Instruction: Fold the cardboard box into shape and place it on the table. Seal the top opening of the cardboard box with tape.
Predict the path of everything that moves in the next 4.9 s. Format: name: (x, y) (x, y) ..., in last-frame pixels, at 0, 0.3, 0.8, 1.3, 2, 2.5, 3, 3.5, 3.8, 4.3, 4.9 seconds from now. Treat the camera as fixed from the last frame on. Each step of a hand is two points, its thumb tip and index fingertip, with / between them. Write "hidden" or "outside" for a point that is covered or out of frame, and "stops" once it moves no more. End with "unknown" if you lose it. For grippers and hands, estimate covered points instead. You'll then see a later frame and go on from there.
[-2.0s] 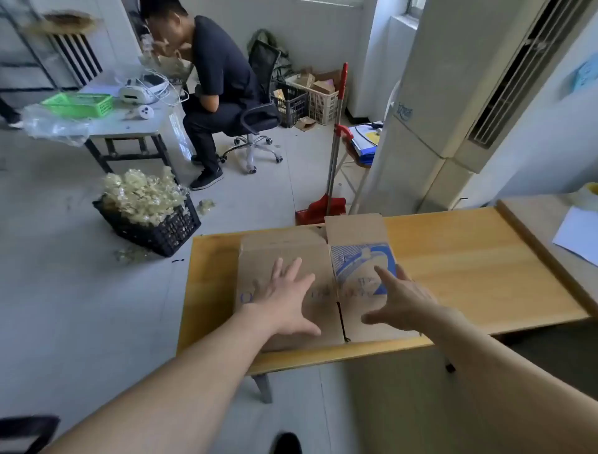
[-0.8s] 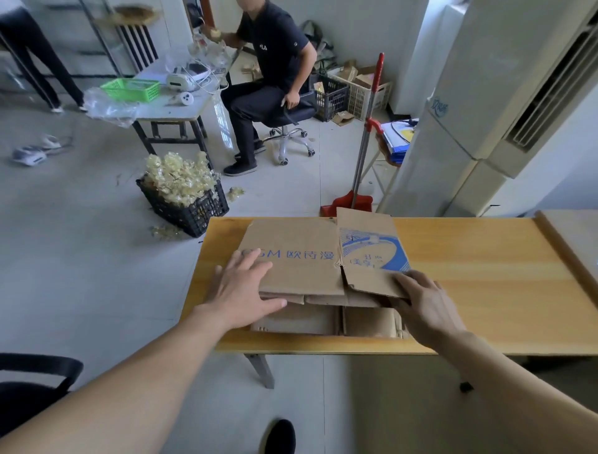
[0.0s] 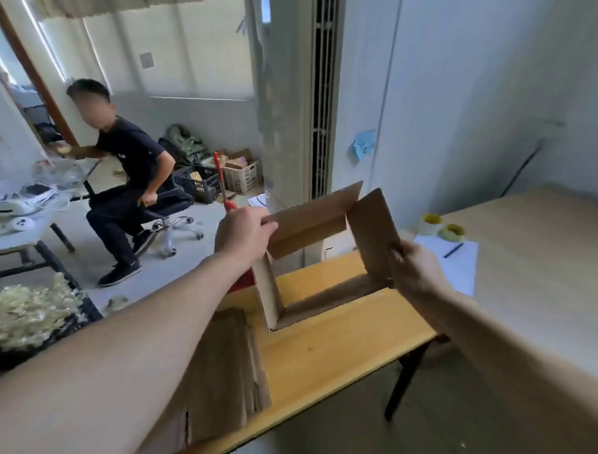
brown cardboard box: (322, 253) (443, 259) (569, 300) outside outside (597, 332) (591, 342) outside outside outside outside
left hand: (274, 220)/(270, 225) (398, 223)/(393, 226) (536, 248)/(520, 251) outside/(596, 254) (561, 307)/(554, 283) (531, 311)/(551, 310) (555, 323)/(548, 316) outside/(586, 327) outside outside outside
right hand: (392, 247)/(392, 264) (518, 267)/(511, 286) outside outside outside outside outside outside outside outside outside

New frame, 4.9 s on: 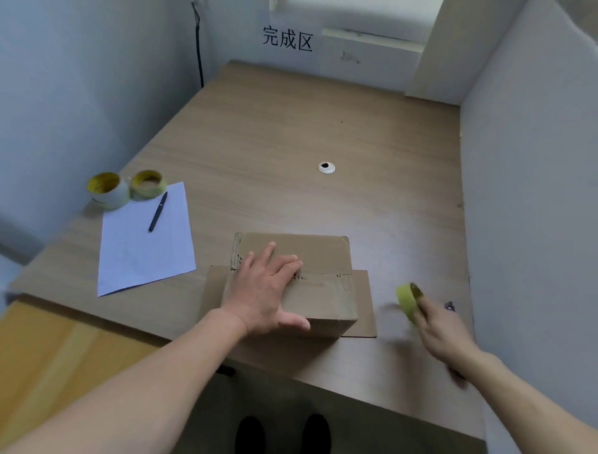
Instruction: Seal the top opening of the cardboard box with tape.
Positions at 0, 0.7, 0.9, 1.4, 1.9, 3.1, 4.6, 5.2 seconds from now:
brown cardboard box: (294, 284) (284, 289) stops
yellowish roll of clear tape: (410, 301) (306, 269) (308, 269) (307, 267) (313, 265) (303, 268) (291, 255) (286, 254)
left hand: (310, 325)/(298, 259) (290, 253)/(300, 240) (293, 251)/(306, 250) (288, 256)/(302, 251) (288, 259)/(294, 250) (284, 260)/(294, 248) (280, 250)/(279, 249) (270, 255)/(270, 262)
right hand: (411, 302)/(414, 315) (319, 263)/(318, 273) (319, 264)/(316, 274) (318, 263)/(315, 274) (321, 256)/(320, 269) (316, 266)/(303, 270) (289, 272)/(281, 265) (282, 280)/(278, 274)

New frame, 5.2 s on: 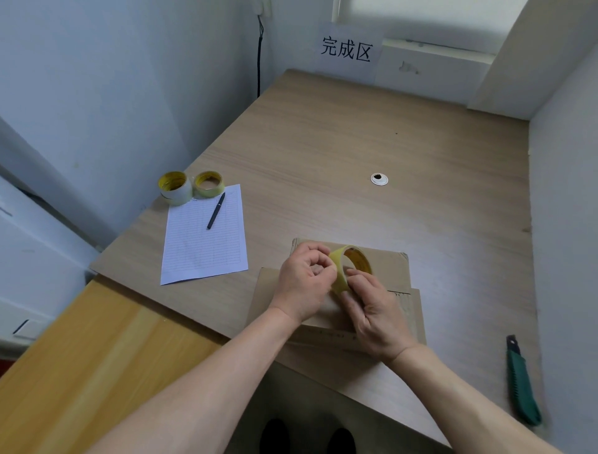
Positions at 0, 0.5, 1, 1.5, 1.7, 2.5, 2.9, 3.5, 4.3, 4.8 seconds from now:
yellowish roll of clear tape: (350, 268) (351, 267) (350, 267) (350, 268) (350, 269) (350, 271) (352, 267) (351, 264) (332, 278) (330, 279)
left hand: (333, 267)/(333, 274) (338, 268)/(330, 280) (326, 280)/(320, 285) (333, 269)/(324, 274) (330, 269)/(323, 275) (327, 272)/(329, 256) (328, 266)/(337, 259) (300, 251)/(304, 256) (270, 270)/(279, 268) (281, 291)/(275, 277)
right hand: (342, 293)/(337, 286) (338, 290)/(335, 290) (339, 292)/(337, 292) (341, 292)/(340, 294) (341, 293)/(340, 296) (349, 289)/(344, 290) (357, 281)/(352, 285) (365, 257)/(362, 242) (347, 286)/(348, 278) (347, 288)/(351, 281)

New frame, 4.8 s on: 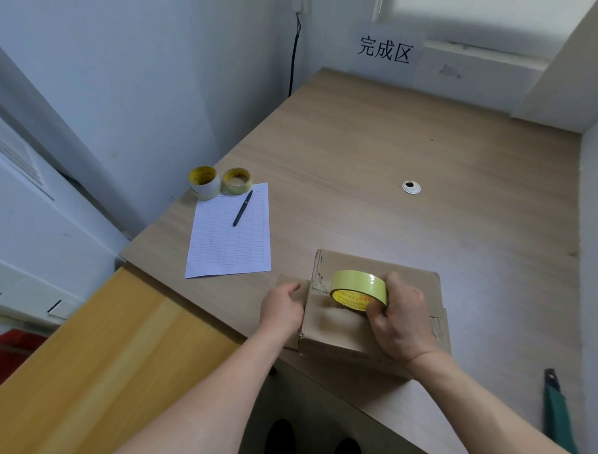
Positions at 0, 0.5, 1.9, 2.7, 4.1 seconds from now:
brown cardboard box: (369, 314) (370, 314) (374, 312) (368, 280) (371, 274)
yellowish roll of clear tape: (359, 290) (361, 289) (488, 340) (428, 330) (428, 330)
left hand: (304, 297)/(299, 281) (325, 267)/(326, 249) (324, 271)/(326, 248) (368, 213)/(354, 233) (351, 203)/(339, 223)
right hand: (377, 301)/(382, 295) (371, 301)/(381, 295) (438, 316)/(442, 255) (405, 295)/(423, 266) (393, 294)/(421, 272)

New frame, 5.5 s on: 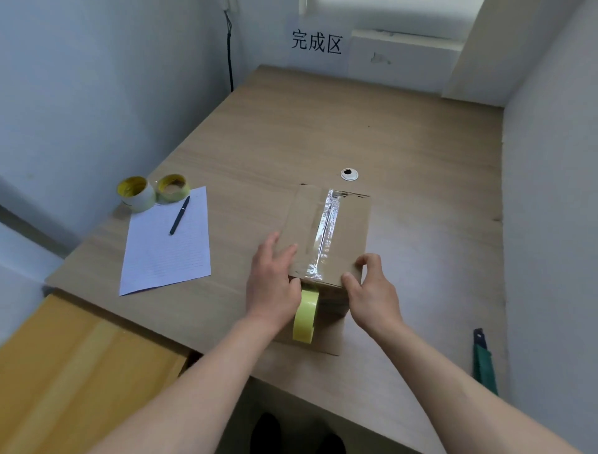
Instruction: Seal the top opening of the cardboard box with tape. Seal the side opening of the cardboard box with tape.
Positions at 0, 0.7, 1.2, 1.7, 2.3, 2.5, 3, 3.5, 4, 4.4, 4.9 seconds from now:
yellowish roll of clear tape: (306, 315) (297, 322) (303, 323) (300, 325) (297, 323) (299, 323) (293, 326) (291, 332) (345, 357) (358, 362) (320, 332)
green utility knife: (484, 363) (484, 363) (471, 365) (360, 313) (369, 328) (439, 350) (427, 365) stops
left hand: (292, 280)/(296, 247) (310, 297)/(311, 299) (312, 295)/(311, 296) (312, 295)/(311, 301) (313, 293)/(308, 304) (313, 293)/(308, 303) (309, 296)/(309, 307) (303, 301)/(310, 303) (349, 315)/(367, 313) (347, 322)/(353, 303) (312, 310)/(308, 320)
right hand: (348, 274)/(356, 266) (345, 271)/(354, 264) (462, 393)/(482, 365) (363, 321)/(357, 304) (373, 334)/(368, 315) (437, 370)/(447, 359) (309, 288)/(314, 263) (329, 291)/(335, 272) (344, 325)/(348, 320) (347, 322)/(350, 331) (313, 311)/(309, 315)

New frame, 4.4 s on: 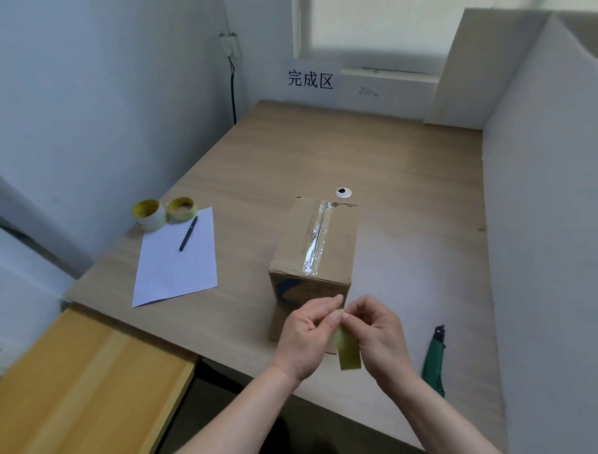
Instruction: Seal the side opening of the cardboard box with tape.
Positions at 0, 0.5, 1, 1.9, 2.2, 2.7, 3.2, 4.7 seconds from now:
yellowish roll of clear tape: (349, 343) (321, 323) (369, 294) (357, 289) (354, 290) (353, 292) (357, 287) (388, 275)
left hand: (340, 313)/(345, 297) (310, 305)/(306, 313) (272, 264)/(266, 279) (267, 263)/(262, 273) (267, 262)/(260, 274) (314, 274)/(318, 242) (312, 290)/(318, 261) (371, 279)/(374, 274)
right hand: (340, 315)/(343, 322) (310, 306)/(306, 309) (357, 281)/(366, 274) (355, 267)/(363, 266) (347, 267)/(361, 265) (341, 269)/(355, 246) (336, 286)/(339, 252) (419, 367)/(425, 358)

